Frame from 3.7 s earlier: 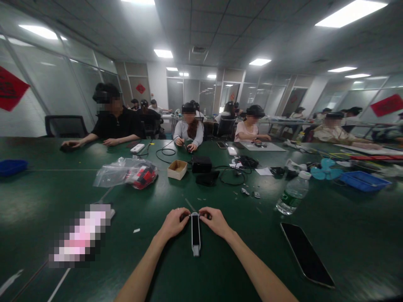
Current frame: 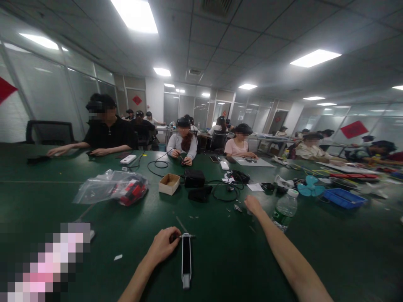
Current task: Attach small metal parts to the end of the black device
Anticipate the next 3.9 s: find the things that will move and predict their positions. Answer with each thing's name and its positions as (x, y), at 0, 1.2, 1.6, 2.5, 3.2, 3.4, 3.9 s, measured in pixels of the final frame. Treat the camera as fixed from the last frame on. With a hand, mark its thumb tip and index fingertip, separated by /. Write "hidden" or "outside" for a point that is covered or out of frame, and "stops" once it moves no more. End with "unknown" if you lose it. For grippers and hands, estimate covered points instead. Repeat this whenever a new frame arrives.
right hand: (247, 200)/(246, 201) (199, 232)/(195, 230) (197, 237)/(193, 235) (195, 237)/(192, 235) (194, 237)/(191, 231) (194, 237)/(191, 232) (215, 227)/(212, 224)

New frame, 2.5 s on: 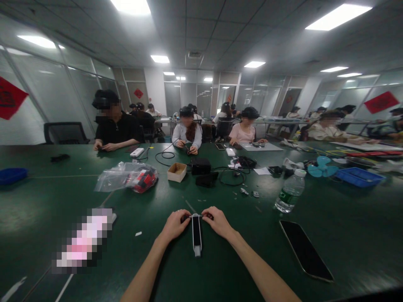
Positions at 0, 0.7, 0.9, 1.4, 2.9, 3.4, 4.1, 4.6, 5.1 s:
right hand: (203, 217)/(201, 216) (203, 217)/(200, 212) (203, 217)/(200, 213) (222, 208)/(219, 206) (206, 216)/(203, 216) (205, 217)/(201, 215) (204, 218)/(201, 217) stops

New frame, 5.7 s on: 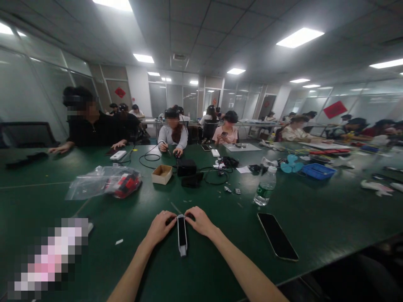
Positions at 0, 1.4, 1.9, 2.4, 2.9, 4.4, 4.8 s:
small silver metal bracket: (227, 190) (224, 192) (185, 209) (177, 214) (163, 214) (170, 219) (170, 219)
left hand: (177, 219)/(178, 219) (176, 224)/(177, 217) (174, 219)/(175, 212) (176, 212)/(176, 214) (165, 215)/(166, 210) (174, 221)/(173, 220) (174, 220)/(174, 219)
right hand: (186, 218)/(184, 217) (224, 191)/(223, 190) (191, 210)/(188, 209) (183, 217)/(179, 215) (191, 213)/(188, 212) (188, 216)/(186, 218) (188, 217)/(186, 218)

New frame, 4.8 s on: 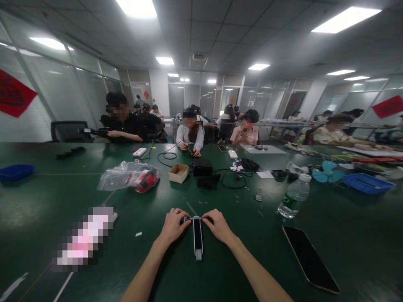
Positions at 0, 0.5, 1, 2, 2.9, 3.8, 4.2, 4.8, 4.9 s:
small silver metal bracket: (258, 198) (258, 198) (242, 202) (208, 211) (206, 218) (205, 220) stops
right hand: (204, 218)/(202, 219) (206, 219)/(203, 216) (245, 197)/(246, 191) (210, 213)/(208, 211) (207, 220)/(206, 221) (205, 220)/(203, 220) (205, 220)/(203, 219) (230, 203)/(229, 203) (238, 202)/(237, 200)

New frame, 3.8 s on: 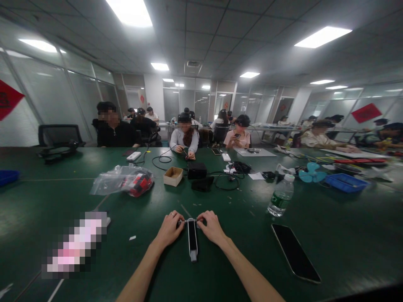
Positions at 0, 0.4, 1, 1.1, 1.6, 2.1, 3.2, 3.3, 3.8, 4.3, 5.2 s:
right hand: (199, 222)/(197, 221) (198, 221)/(197, 220) (223, 204)/(222, 204) (230, 203)/(230, 201) (233, 198)/(232, 200) (203, 212)/(200, 213) (201, 220)/(200, 221) (201, 221)/(200, 222) (200, 222)/(198, 221) (198, 222)/(198, 220) (242, 193)/(243, 191)

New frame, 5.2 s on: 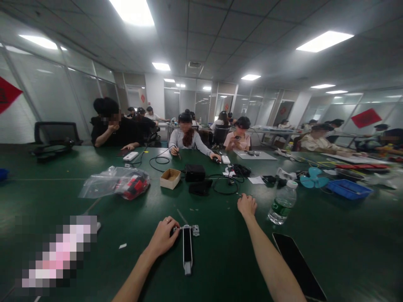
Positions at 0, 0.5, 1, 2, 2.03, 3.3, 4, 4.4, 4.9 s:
right hand: (242, 198)/(242, 195) (241, 198)/(241, 199) (204, 211)/(203, 213) (196, 221)/(195, 224) (196, 222)/(195, 225) (196, 228)/(194, 229) stops

